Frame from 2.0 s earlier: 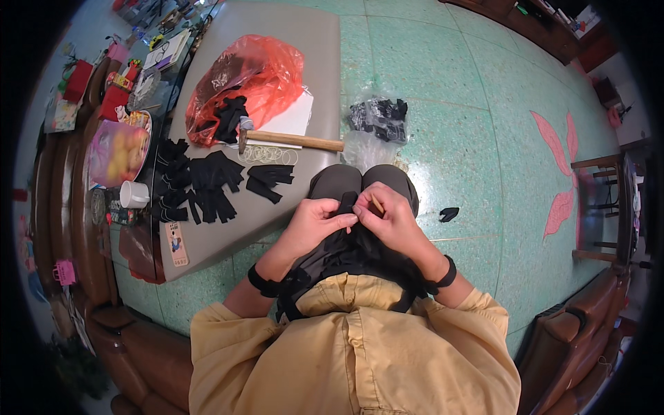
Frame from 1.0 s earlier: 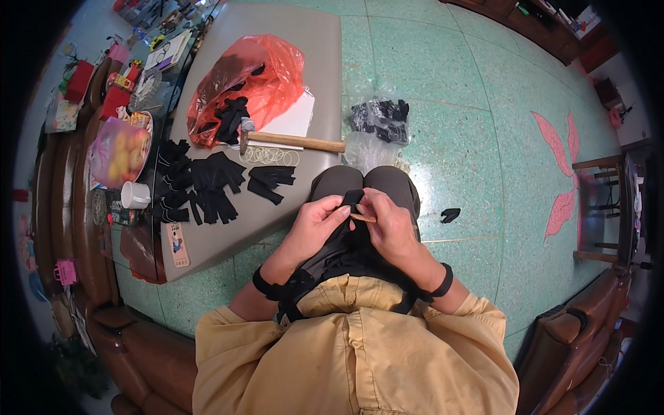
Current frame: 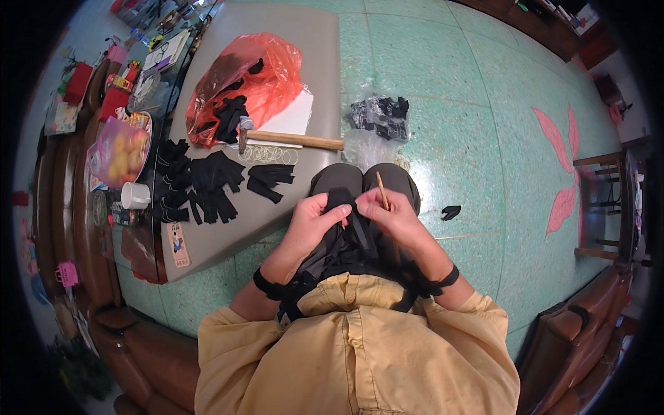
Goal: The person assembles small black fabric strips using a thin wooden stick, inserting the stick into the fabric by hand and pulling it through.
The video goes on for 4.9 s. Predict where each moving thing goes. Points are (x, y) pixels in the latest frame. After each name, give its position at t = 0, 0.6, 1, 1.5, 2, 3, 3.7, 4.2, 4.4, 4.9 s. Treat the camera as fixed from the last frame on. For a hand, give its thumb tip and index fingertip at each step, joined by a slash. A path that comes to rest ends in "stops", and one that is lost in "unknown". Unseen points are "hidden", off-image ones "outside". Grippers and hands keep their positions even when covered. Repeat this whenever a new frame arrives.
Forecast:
thin wooden stick: (387, 209) (384, 225) (385, 230) (382, 224) (384, 221) (381, 212) (379, 212) (376, 214) (381, 221) (377, 227)
black fabric piece with strips: (348, 207) (346, 211) (338, 203) (340, 206) (341, 211) (338, 211) (334, 208) (324, 199) stops
left hand: (349, 210)/(351, 212) (350, 217)/(355, 221) (332, 197)/(336, 198) (340, 207)/(342, 205) (350, 218)/(351, 220) (342, 211)/(348, 212) (342, 214)/(346, 212) (338, 211)/(339, 214) (337, 207)/(337, 211) (328, 194)/(331, 202)
right hand: (360, 206)/(365, 207) (361, 226)/(359, 231) (366, 227)/(370, 239) (360, 221)/(360, 230) (359, 219)/(359, 223) (356, 219)/(362, 221) (355, 220)/(365, 223) (349, 222)/(353, 224) (349, 225)/(357, 227) (351, 220)/(355, 235)

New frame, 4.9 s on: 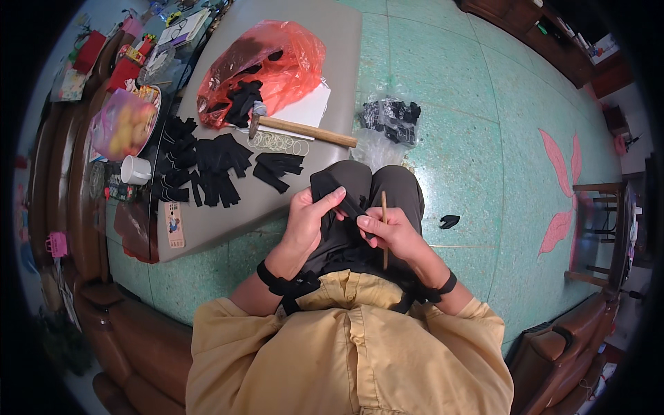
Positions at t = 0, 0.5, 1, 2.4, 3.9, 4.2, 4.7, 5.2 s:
thin wooden stick: (385, 228) (391, 216) (381, 234) (384, 219) (385, 215) (382, 214) (386, 209) (396, 206)
black fabric piece with strips: (337, 196) (334, 189) (337, 195) (334, 195) (357, 199) (359, 199) (363, 197) (367, 200)
left hand: (340, 190)/(342, 198) (348, 205)/(347, 204) (352, 216)/(352, 213) (332, 182)/(339, 187) (347, 212)/(344, 203) (345, 205)/(343, 201) (349, 201)/(346, 200) (354, 205)/(351, 205)
right hand: (360, 219)/(361, 234) (366, 218)/(373, 211) (363, 224)/(366, 212) (361, 216)/(364, 227) (363, 198)/(383, 207) (357, 199)/(366, 213) (364, 190)/(369, 203) (366, 200)/(374, 204)

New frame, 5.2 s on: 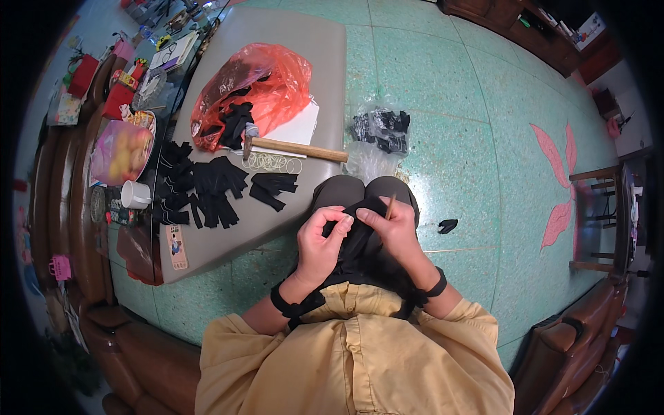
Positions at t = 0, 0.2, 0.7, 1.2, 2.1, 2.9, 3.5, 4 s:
thin wooden stick: (388, 216) (383, 222) (386, 220) (389, 218) (389, 217) (371, 222) (375, 228) (374, 228)
black fabric piece with strips: (359, 213) (358, 213) (360, 214) (363, 213) (360, 209) (327, 209) (309, 204) (306, 202)
left hand: (347, 219)/(344, 218) (346, 217)/(343, 218) (346, 219)/(342, 216) (348, 218)/(344, 215) (340, 211)/(333, 211) (328, 207)/(330, 208) (309, 195)/(312, 201) (323, 213)/(323, 213)
right hand: (358, 212)/(366, 215) (360, 213)/(361, 220) (363, 211)/(366, 215) (367, 204)/(368, 209) (365, 201)/(368, 211) (339, 230)/(344, 232) (346, 227)/(343, 225) (347, 222)/(345, 226)

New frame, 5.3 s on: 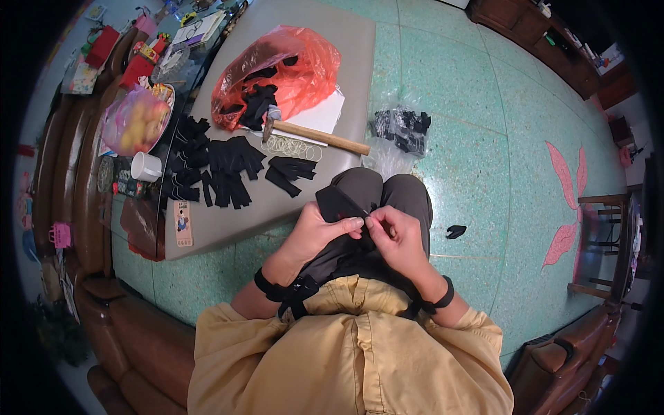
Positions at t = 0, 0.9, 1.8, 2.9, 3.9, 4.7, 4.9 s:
thin wooden stick: (391, 229) (387, 227) (381, 224) (379, 223) (396, 223) stops
left hand: (356, 223)/(360, 217) (355, 223)/(355, 225) (353, 220)/(353, 215) (352, 209)/(350, 214) (349, 220)/(352, 221) stops

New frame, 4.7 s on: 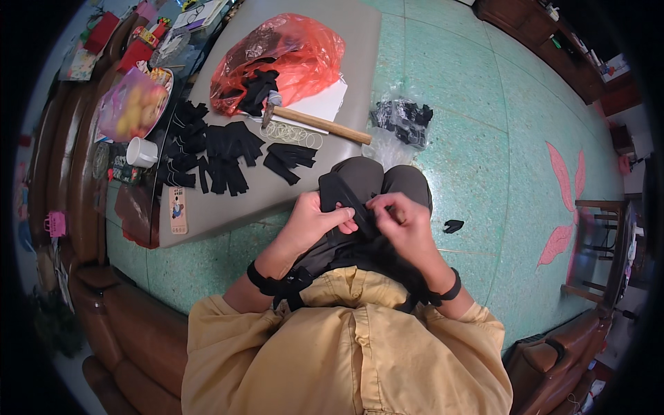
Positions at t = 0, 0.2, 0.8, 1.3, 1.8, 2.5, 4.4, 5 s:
thin wooden stick: (396, 216) (398, 214) (400, 217) (395, 213) (402, 216) (408, 220) (396, 208) (410, 234)
black fabric piece with strips: (341, 196) (342, 195) (347, 196) (350, 194) (352, 191) (297, 158) (295, 150) (295, 150)
left hand: (351, 212)/(352, 213) (352, 211)/(353, 212) (334, 189)/(347, 198) (346, 222)/(349, 223) (345, 214)/(349, 217) (303, 170)/(310, 180) (349, 198)/(356, 190) (341, 186)/(346, 183)
right hand: (374, 216)/(378, 207) (370, 214)/(372, 215) (372, 224)/(378, 232) (369, 216)/(376, 224) (374, 214)/(379, 221) (381, 204)/(381, 204) (381, 210)/(390, 201) (376, 218)/(382, 218)

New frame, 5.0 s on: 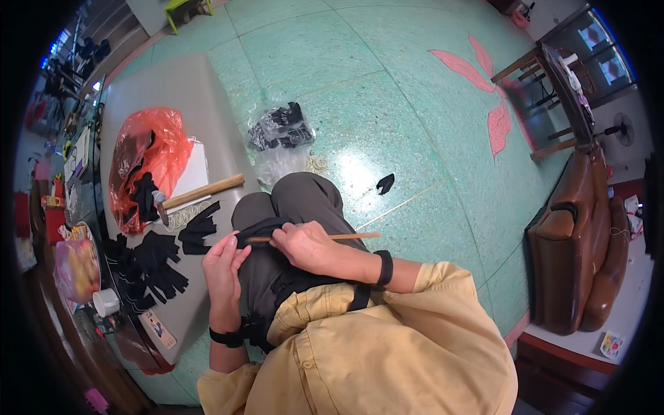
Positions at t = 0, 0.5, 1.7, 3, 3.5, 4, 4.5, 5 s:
thin wooden stick: (314, 238) (311, 237) (305, 237) (271, 246) (270, 232) (270, 240) (270, 247) (282, 238)
black fabric piece with strips: (260, 229) (261, 234) (261, 230) (256, 240) (253, 235) (255, 236) (257, 243) (246, 236)

